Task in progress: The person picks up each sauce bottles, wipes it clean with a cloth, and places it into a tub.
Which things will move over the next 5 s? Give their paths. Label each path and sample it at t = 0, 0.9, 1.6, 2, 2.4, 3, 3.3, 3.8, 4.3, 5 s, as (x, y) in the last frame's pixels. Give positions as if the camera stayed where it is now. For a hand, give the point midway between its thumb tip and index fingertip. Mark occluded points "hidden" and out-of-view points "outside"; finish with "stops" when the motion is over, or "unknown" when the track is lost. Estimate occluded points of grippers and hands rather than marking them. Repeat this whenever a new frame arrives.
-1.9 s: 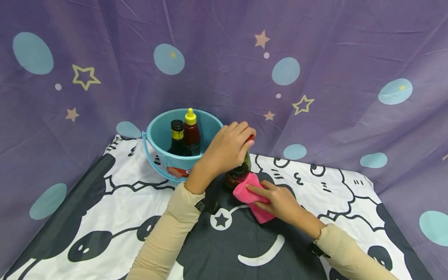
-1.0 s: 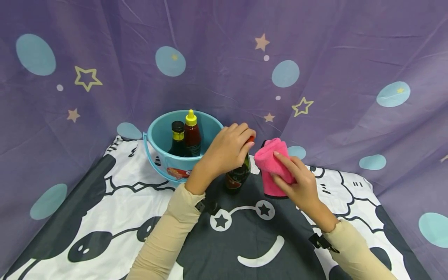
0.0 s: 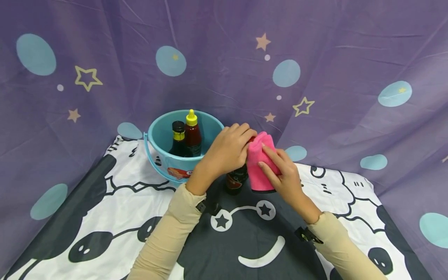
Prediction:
pink cloth: (262, 162) (257, 171) (255, 176) (254, 179) (254, 184) (254, 194) (253, 195) (254, 196) (271, 177) (268, 154)
right hand: (255, 156) (246, 169) (245, 175) (244, 180) (245, 185) (244, 194) (244, 196) (248, 197) (268, 175) (267, 149)

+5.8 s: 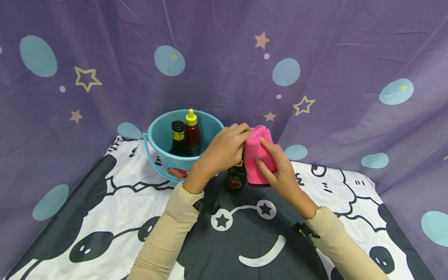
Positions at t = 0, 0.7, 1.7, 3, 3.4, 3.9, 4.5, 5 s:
pink cloth: (260, 156) (257, 165) (252, 177) (252, 186) (253, 188) (252, 195) stops
right hand: (254, 151) (250, 165) (244, 179) (245, 190) (245, 192) (243, 198) stops

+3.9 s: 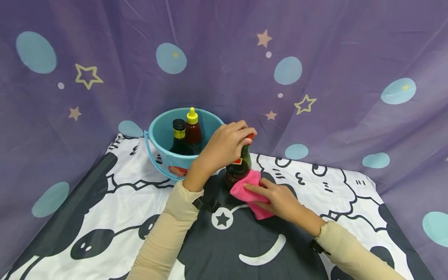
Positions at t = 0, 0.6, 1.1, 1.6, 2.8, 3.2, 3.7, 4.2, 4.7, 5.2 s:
pink cloth: (253, 194) (253, 196) (254, 196) (261, 195) (268, 146) (264, 146) (260, 148) (260, 150) (258, 156) (257, 158)
right hand: (244, 196) (244, 198) (244, 199) (254, 196) (261, 145) (257, 146) (254, 147) (254, 149) (250, 155) (249, 158)

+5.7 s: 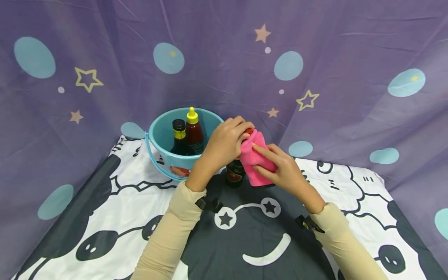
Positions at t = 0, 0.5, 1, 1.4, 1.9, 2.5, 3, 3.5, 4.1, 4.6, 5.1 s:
pink cloth: (258, 158) (255, 161) (254, 164) (255, 164) (255, 167) (256, 173) (257, 174) (258, 179) (256, 184) (253, 187) (253, 191)
right hand: (249, 158) (248, 161) (248, 165) (247, 166) (248, 168) (250, 173) (250, 176) (250, 180) (248, 184) (247, 189) (247, 194)

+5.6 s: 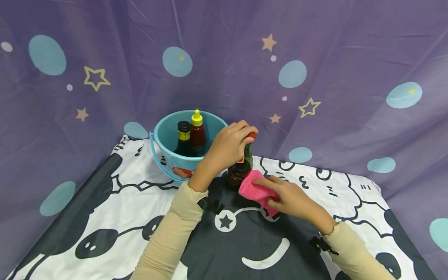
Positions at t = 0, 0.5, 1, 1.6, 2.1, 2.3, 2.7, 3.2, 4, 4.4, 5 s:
pink cloth: (260, 192) (279, 152) (264, 149) (262, 151) (262, 151) (262, 152) (262, 153) (261, 159) (261, 163) (260, 165) (261, 169)
right hand: (256, 192) (277, 152) (261, 148) (256, 148) (255, 149) (256, 149) (256, 150) (254, 157) (253, 160) (253, 163) (253, 167)

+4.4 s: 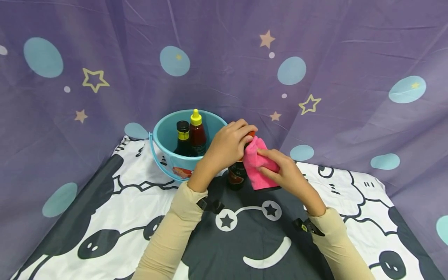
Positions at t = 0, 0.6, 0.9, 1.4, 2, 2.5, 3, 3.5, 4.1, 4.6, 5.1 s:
pink cloth: (260, 163) (261, 167) (261, 170) (262, 175) (263, 180) (263, 185) (261, 189) (259, 191) (259, 192) (264, 190) (278, 165)
right hand: (253, 162) (253, 166) (254, 169) (254, 173) (255, 178) (254, 184) (253, 187) (250, 189) (250, 190) (256, 187) (271, 163)

